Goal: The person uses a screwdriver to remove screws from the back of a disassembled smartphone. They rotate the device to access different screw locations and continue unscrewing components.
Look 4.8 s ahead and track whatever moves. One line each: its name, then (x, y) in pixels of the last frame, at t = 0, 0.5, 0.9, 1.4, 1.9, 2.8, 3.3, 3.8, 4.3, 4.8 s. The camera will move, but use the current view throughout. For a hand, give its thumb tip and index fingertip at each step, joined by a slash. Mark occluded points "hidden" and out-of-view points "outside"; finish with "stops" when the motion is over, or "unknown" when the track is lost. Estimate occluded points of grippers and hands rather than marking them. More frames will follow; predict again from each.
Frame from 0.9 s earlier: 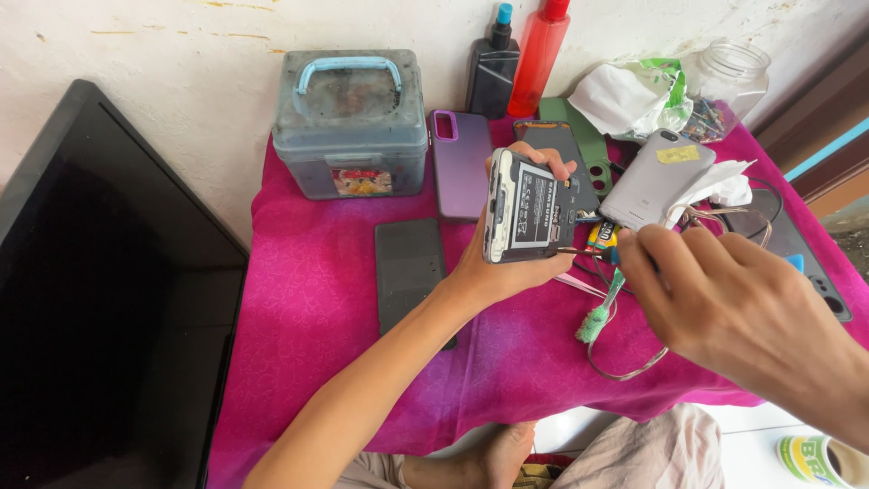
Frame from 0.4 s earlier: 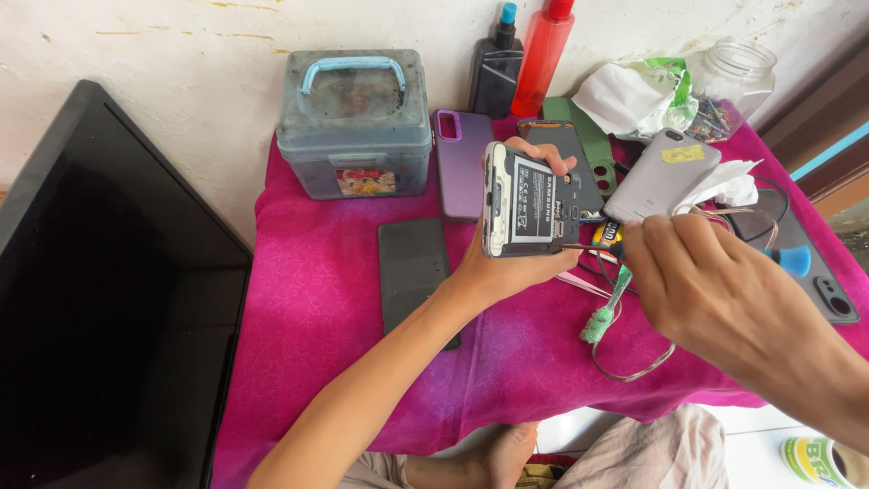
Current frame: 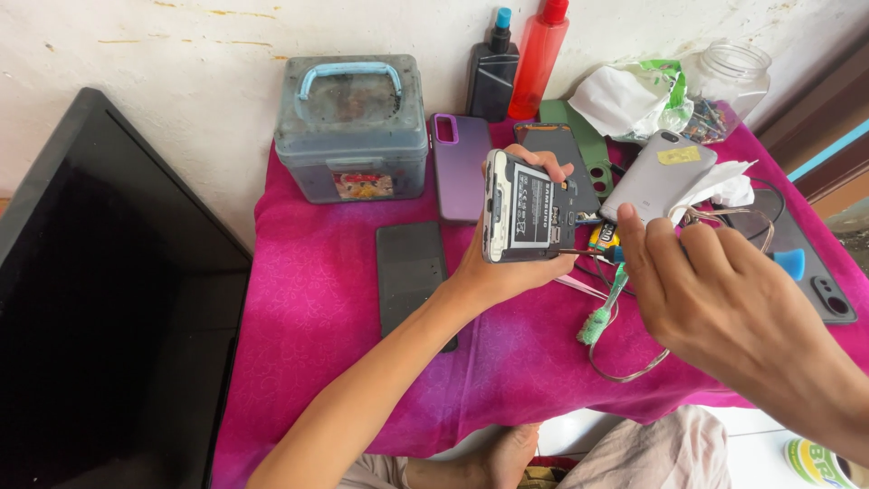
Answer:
opened Samsung smartphone with exposed battery: (530, 209) (529, 211) (521, 201) stops
blue-handled screwdriver: (680, 258) (680, 256) (664, 237) (659, 236) (664, 239) (660, 241) (664, 253) (664, 257) (665, 242) (666, 243)
left hand: (575, 248)/(541, 175) (574, 245)/(547, 176) (568, 245)/(532, 170) (563, 242)/(530, 167) (568, 241)/(533, 163) (563, 242)/(530, 160) (562, 243)/(532, 169) (562, 235)/(538, 166) (565, 242)/(533, 165) (567, 244)/(534, 168)
right hand: (682, 247)/(624, 207) (660, 250)/(632, 219) (659, 237)/(620, 203) (658, 228)/(615, 192) (644, 234)/(621, 213) (650, 235)/(618, 216) (626, 235)/(638, 264) (659, 232)/(616, 243) (610, 259)/(590, 201) (616, 245)/(613, 242)

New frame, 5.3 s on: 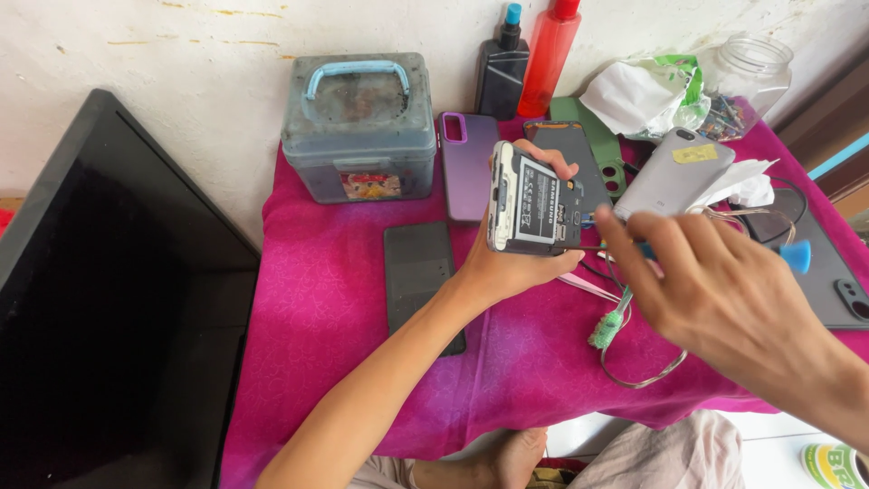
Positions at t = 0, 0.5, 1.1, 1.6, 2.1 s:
right hand: (667, 232)/(607, 209) (659, 231)/(634, 241) (659, 243)/(626, 210) (655, 239)/(628, 230) (668, 233)/(642, 226)

